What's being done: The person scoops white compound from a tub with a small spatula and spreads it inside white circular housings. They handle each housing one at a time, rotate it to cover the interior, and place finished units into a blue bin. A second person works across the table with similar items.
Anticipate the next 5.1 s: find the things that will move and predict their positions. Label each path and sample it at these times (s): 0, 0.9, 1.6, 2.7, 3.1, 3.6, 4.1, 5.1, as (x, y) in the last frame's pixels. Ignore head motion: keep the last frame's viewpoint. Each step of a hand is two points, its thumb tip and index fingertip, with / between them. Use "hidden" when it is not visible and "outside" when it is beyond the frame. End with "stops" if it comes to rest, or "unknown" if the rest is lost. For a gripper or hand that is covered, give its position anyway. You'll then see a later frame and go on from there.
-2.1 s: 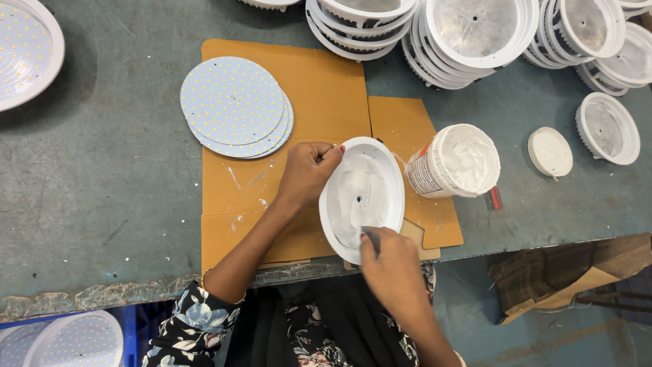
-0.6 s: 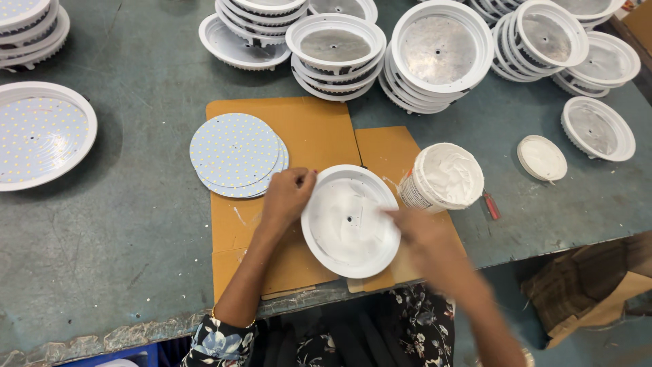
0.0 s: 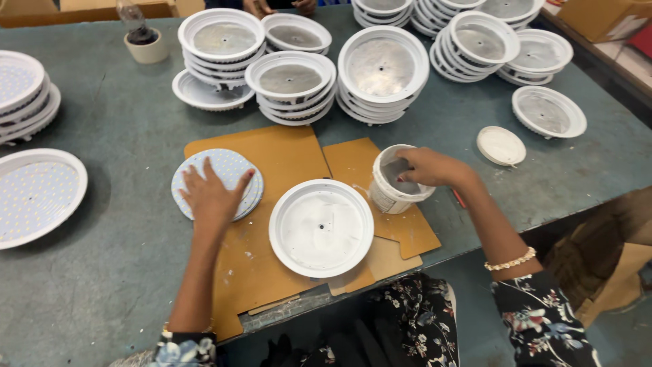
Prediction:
small flat metal spatula: (399, 173) (395, 165) (396, 161) (396, 163) (331, 168) (354, 173) (344, 189) (348, 186)
round LED board with metal back: (215, 183) (211, 187) (203, 161) (327, 191) (322, 192) (322, 196) stops
left hand: (252, 173)/(202, 158) (251, 178)/(199, 157) (230, 154)/(181, 150) (281, 174)/(323, 163) (278, 187)/(317, 173) (282, 190)/(317, 181) (290, 195)/(319, 191) (284, 180)/(321, 174)
right hand: (400, 180)/(396, 162) (394, 169)/(397, 150) (400, 155)/(412, 144) (404, 168)/(393, 154) (337, 205)/(330, 168) (362, 190)/(356, 166) (351, 202)/(338, 178) (354, 191)/(338, 173)

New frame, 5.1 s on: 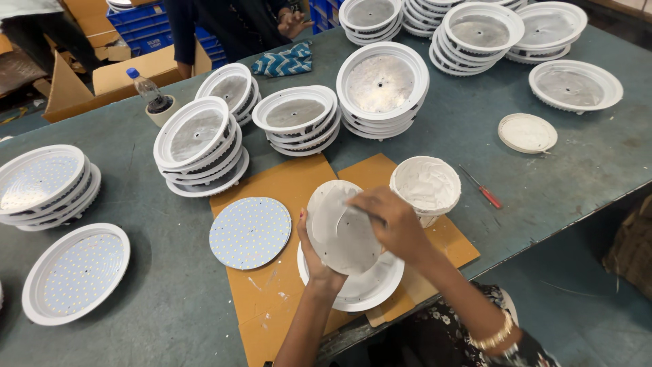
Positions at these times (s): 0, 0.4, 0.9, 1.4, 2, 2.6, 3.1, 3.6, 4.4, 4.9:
small flat metal spatula: (363, 210) (364, 226) (362, 225) (370, 251) (367, 234) (352, 225) (373, 239) (379, 232) (375, 217) (362, 261)
left hand: (300, 214)/(337, 200) (293, 213)/(334, 197) (307, 230)/(336, 213) (348, 246)/(335, 191) (321, 238)/(319, 204) (306, 231)/(330, 215) (308, 234)/(335, 210) (335, 241)/(334, 199) (296, 222)/(329, 203) (310, 238)/(319, 215)
right hand: (370, 214)/(350, 199) (380, 235)/(358, 216) (371, 239)/(357, 222) (363, 255)/(365, 259) (356, 237)/(350, 225) (357, 234)/(338, 217) (363, 243)/(358, 233) (362, 235)/(355, 236) (387, 226)/(370, 212) (366, 270)/(353, 252)

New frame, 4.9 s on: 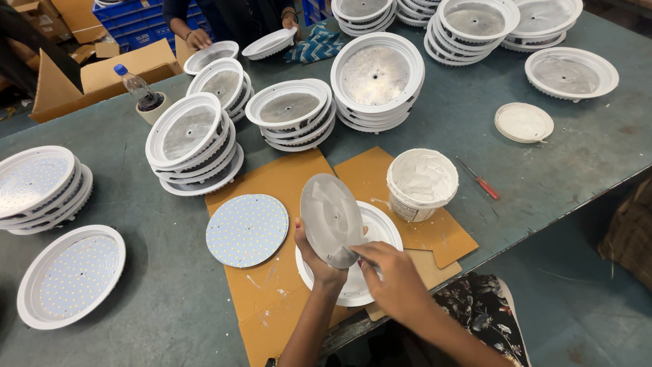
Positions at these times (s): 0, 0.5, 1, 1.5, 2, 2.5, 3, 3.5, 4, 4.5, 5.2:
small flat metal spatula: (362, 257) (352, 213) (345, 196) (368, 214) (343, 249) (400, 264) (404, 264) (419, 279) stops
round LED board with metal back: (331, 220) (337, 222) (341, 223) (338, 221) (338, 219) (309, 215) (338, 255) (349, 269) (353, 268) (361, 279) (359, 282)
red-handled screwdriver: (481, 180) (481, 180) (481, 180) (481, 180) (481, 180) (481, 180) (481, 180) (482, 186) (538, 248) (464, 305) (504, 278)
left hand: (309, 234)/(317, 211) (304, 224)/(335, 205) (307, 220)/(338, 204) (293, 217)/(323, 196) (290, 217)/(323, 197) (270, 225)/(301, 193) (368, 307)/(345, 233) (385, 323)/(359, 240) (393, 323)/(372, 244) (401, 340)/(391, 269) (402, 342)/(391, 276)
right hand: (365, 265)/(352, 247) (361, 227)/(349, 201) (350, 206)/(339, 186) (373, 221)/(360, 199) (356, 251)/(339, 224) (402, 257)/(396, 248) (410, 244)/(412, 251) (486, 195)/(497, 190) (550, 252)/(554, 237) (474, 304)/(478, 282) (438, 325)/(430, 317)

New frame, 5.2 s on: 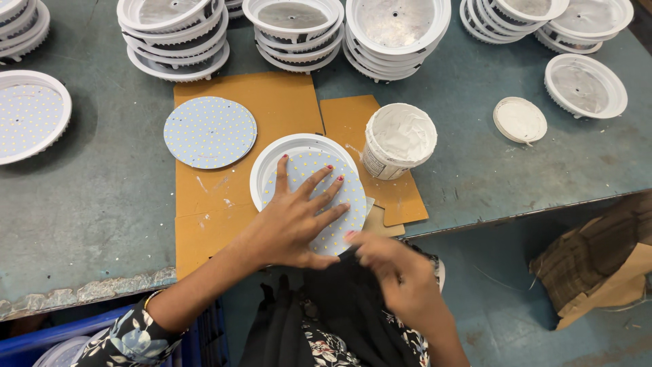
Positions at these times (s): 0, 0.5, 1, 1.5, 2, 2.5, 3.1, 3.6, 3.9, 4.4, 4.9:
white circular lamp housing: (304, 187) (304, 187) (304, 187) (304, 187) (304, 187) (304, 187) (304, 187) (304, 187) (304, 187) (304, 187) (316, 183)
small flat metal spatula: (369, 206) (369, 206) (369, 206) (369, 206) (369, 206) (369, 206) (369, 206) (369, 206) (369, 206) (386, 194) (391, 188)
round LED board with metal back: (313, 202) (315, 200) (316, 198) (341, 223) (346, 207) (338, 212) (290, 195) (244, 181) (236, 165) (309, 184) (317, 183)
red-handled screwdriver: (446, 228) (475, 222) (418, 221) (412, 213) (407, 212) (413, 224) (475, 179) (492, 180) (458, 168) stops
left hand: (333, 266)/(344, 206) (336, 263)/(347, 199) (260, 170)/(316, 162) (327, 220)/(360, 197) (347, 239)/(359, 185) (323, 219)/(352, 185) (229, 164)/(279, 156) (175, 164)/(220, 143) (192, 175)/(216, 161) (332, 221)/(328, 170) (276, 179)/(274, 178)
right hand: (370, 257)/(365, 248) (479, 218)/(492, 218) (421, 228)/(446, 233) (375, 204)/(372, 191) (375, 205)/(372, 200) (380, 205)/(384, 200) (467, 172)/(472, 186) (486, 164)/(480, 163) (428, 196)/(426, 196) (391, 206)/(385, 223) (405, 205)/(396, 215)

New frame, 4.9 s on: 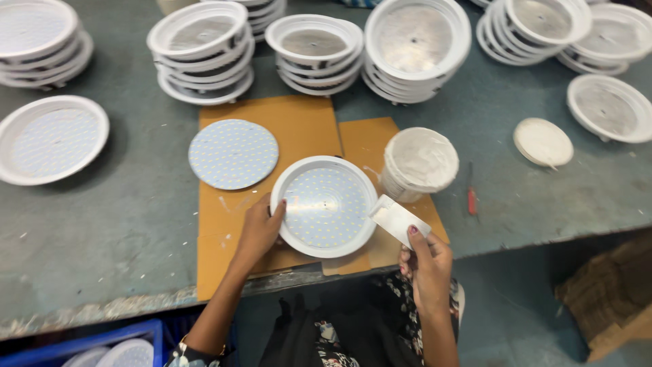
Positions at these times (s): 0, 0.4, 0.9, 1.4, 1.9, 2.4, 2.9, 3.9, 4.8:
white circular lamp housing: (325, 207) (170, 253) outside outside hidden hidden hidden hidden hidden
small flat metal spatula: (399, 221) (345, 233) (334, 233) (358, 226) (378, 224) (480, 166) (419, 158) (444, 136) (439, 124)
round LED board with metal back: (326, 206) (176, 252) outside hidden hidden hidden hidden hidden hidden
white circular lamp housing: (198, 30) (198, 30) (198, 30) (198, 30) (197, 22) (306, 207) (312, 215) (327, 213) (333, 214)
left hand: (285, 202)/(284, 200) (117, 269)/(128, 270) outside (207, 53)/(162, 41) (192, 20)/(166, 17) (288, 247)/(276, 229) (266, 232)/(265, 215) (289, 193)/(288, 200) (295, 192)/(293, 205)
right hand: (414, 231)/(405, 241) (389, 227)/(381, 237) (369, 231)/(362, 239) (380, 228)/(367, 232) (381, 231)/(369, 229) (460, 199)/(462, 184) (423, 161)/(412, 155) (446, 142)/(438, 133) (445, 133)/(434, 126)

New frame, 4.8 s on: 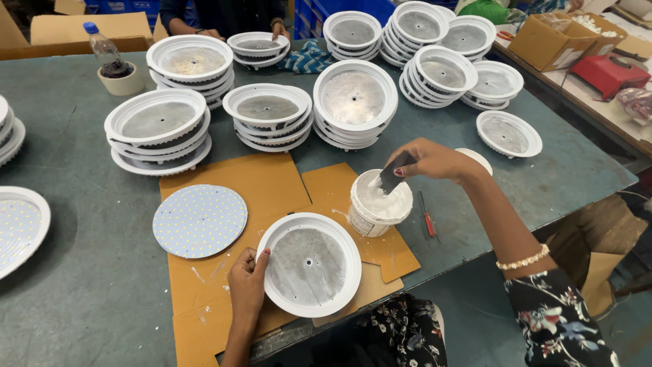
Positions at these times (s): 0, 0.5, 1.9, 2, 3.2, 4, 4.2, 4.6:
small flat metal spatula: (395, 172) (331, 224) (378, 199) (378, 197) (381, 183) (335, 246) (338, 235) (321, 247)
white circular lamp housing: (309, 265) (308, 264) (302, 263) (301, 262) (291, 257) (303, 268) (316, 271) (319, 264)
left hand: (266, 251)/(267, 264) (264, 251)/(263, 265) (269, 248)/(262, 257) (266, 251)/(258, 250) (252, 251)/(257, 243) (270, 249)/(267, 237) (291, 248)/(287, 238) (298, 235)/(295, 227)
right hand: (395, 174)/(385, 169) (336, 227)/(325, 218) (379, 206)/(370, 195) (379, 204)/(368, 193) (382, 183)/(388, 173) (335, 254)/(329, 244) (332, 233)/(336, 239) (318, 251)/(310, 235)

